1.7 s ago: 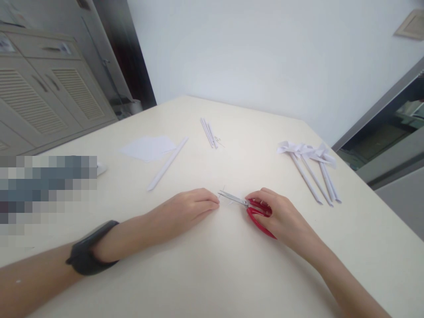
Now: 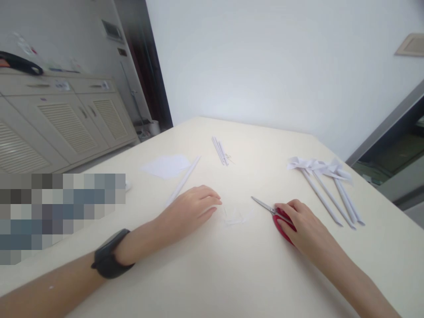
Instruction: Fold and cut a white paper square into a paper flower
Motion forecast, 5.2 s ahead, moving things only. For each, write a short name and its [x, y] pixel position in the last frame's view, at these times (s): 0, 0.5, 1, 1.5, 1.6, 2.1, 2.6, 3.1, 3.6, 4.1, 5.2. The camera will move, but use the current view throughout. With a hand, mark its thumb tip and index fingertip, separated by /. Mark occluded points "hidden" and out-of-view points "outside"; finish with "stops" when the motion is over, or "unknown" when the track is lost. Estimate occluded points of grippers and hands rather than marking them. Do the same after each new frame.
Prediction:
white paper square: [168, 165] [168, 165] [172, 165] [173, 165] [175, 165] [173, 165] [174, 165] [173, 168] [229, 186] [239, 206] [238, 204]
left hand: [213, 207]/[223, 207] [195, 183]/[200, 183] [168, 174]/[169, 169] [172, 174]/[169, 170] [170, 174]/[169, 170] [168, 173]/[171, 170] [165, 171]/[170, 172] [167, 161]/[165, 164] [204, 196]/[210, 195] [215, 212]/[223, 216] [215, 212]/[224, 214]
right hand: [282, 219]/[275, 212] [283, 218]/[276, 213] [283, 218]/[277, 215] [284, 218]/[279, 216] [284, 218]/[279, 215] [284, 219]/[279, 216] [283, 218]/[278, 215] [285, 218]/[280, 216] [286, 218]/[282, 217] [284, 216]/[280, 215] [281, 216]/[276, 214]

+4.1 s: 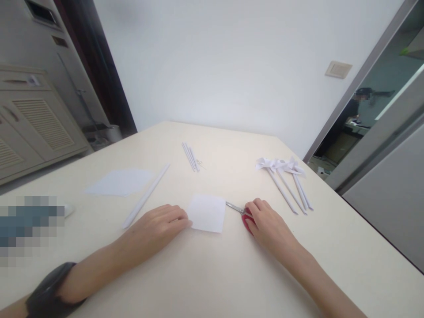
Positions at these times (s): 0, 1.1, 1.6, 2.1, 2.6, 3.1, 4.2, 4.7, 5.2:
white paper square: [207, 214] [206, 207] [204, 213] [207, 206] [206, 208] [211, 215] [206, 204] [203, 209] [209, 219]
left hand: [182, 225]/[191, 227] [181, 225]/[192, 225] [182, 225]/[192, 227] [186, 222]/[195, 224] [185, 226]/[193, 228] [187, 227]/[196, 228] [184, 226]/[199, 214] [181, 227]/[193, 226] [188, 228]/[199, 223]
right hand: [250, 216]/[247, 216] [248, 216]/[244, 215] [248, 217]/[245, 214] [248, 218]/[244, 211] [248, 218]/[245, 213] [250, 218]/[247, 215] [248, 214]/[243, 206] [248, 217]/[243, 208] [250, 220]/[248, 216]

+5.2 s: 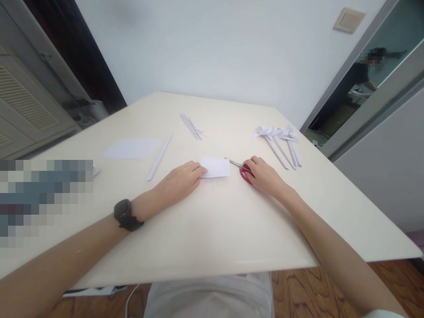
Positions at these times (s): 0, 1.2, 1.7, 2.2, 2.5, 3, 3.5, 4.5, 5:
white paper square: [215, 167] [211, 169] [213, 168] [213, 167] [214, 163] [219, 173] [211, 183] [207, 178] [216, 183]
left hand: [198, 178]/[206, 175] [199, 179]/[201, 181] [202, 178]/[204, 178] [203, 177]/[206, 176] [197, 168]/[201, 172] [212, 180]/[217, 186] [215, 183]/[220, 193] [214, 184]/[220, 185] [217, 192]/[223, 190]
right hand: [247, 171]/[245, 170] [245, 173]/[242, 169] [245, 174]/[243, 170] [248, 170]/[245, 161] [242, 172]/[236, 160] [229, 167]/[231, 163] [226, 183]/[207, 171] [211, 203]/[203, 172] [223, 190]/[214, 171]

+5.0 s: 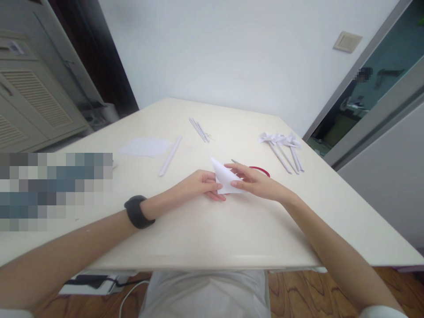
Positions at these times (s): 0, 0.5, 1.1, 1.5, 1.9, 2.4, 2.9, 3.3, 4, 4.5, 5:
white paper square: [225, 179] [228, 185] [230, 181] [229, 180] [229, 181] [229, 181] [229, 181] [229, 181] [231, 187] stops
left hand: [226, 187]/[231, 187] [228, 196]/[230, 200] [228, 202]/[228, 205] [229, 202]/[227, 206] [229, 202]/[226, 205] stops
right hand: [232, 184]/[223, 168] [232, 193]/[226, 185] [231, 188]/[228, 181] [231, 189]/[227, 181] [230, 189]/[227, 180] [230, 189]/[227, 181] [230, 188]/[227, 180] [230, 189]/[227, 181] [233, 184]/[232, 184] [233, 193]/[234, 191] [238, 189]/[240, 190]

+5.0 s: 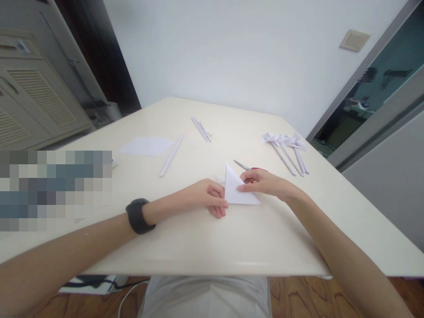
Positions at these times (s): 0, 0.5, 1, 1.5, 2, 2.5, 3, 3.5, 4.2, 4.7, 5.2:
white paper square: [236, 189] [233, 192] [233, 201] [235, 198] [234, 202] [235, 204] [236, 204] [231, 184] [226, 175] [222, 169] [221, 167]
left hand: [231, 205]/[226, 210] [222, 205]/[218, 209] [222, 213]/[219, 219] [222, 211]/[217, 214] [223, 215]/[220, 218] [223, 216]/[219, 219] [223, 216]/[220, 219] [219, 200]/[216, 205] [215, 191]/[211, 196] [214, 186]/[206, 190] [212, 183]/[204, 187]
right hand: [241, 192]/[244, 192] [240, 190]/[243, 192] [237, 192]/[235, 193] [234, 187]/[240, 186] [234, 183]/[241, 186] [233, 180]/[242, 186] [236, 174]/[240, 182] [235, 178]/[244, 185] [236, 177]/[240, 186] stops

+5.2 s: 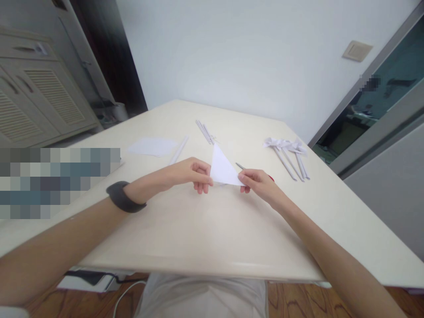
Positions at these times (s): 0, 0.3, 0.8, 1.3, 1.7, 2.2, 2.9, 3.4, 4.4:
white paper square: [224, 169] [224, 168] [223, 184] [218, 182] [221, 178] [222, 197] [224, 200] [219, 198] [230, 185]
right hand: [240, 177]/[240, 187] [242, 174]/[243, 183] [244, 170]/[237, 181] [241, 178]/[241, 182] [241, 176]/[242, 178] [233, 191]/[236, 192] [233, 193]/[238, 197] [232, 197]/[239, 200] [241, 172]/[245, 179]

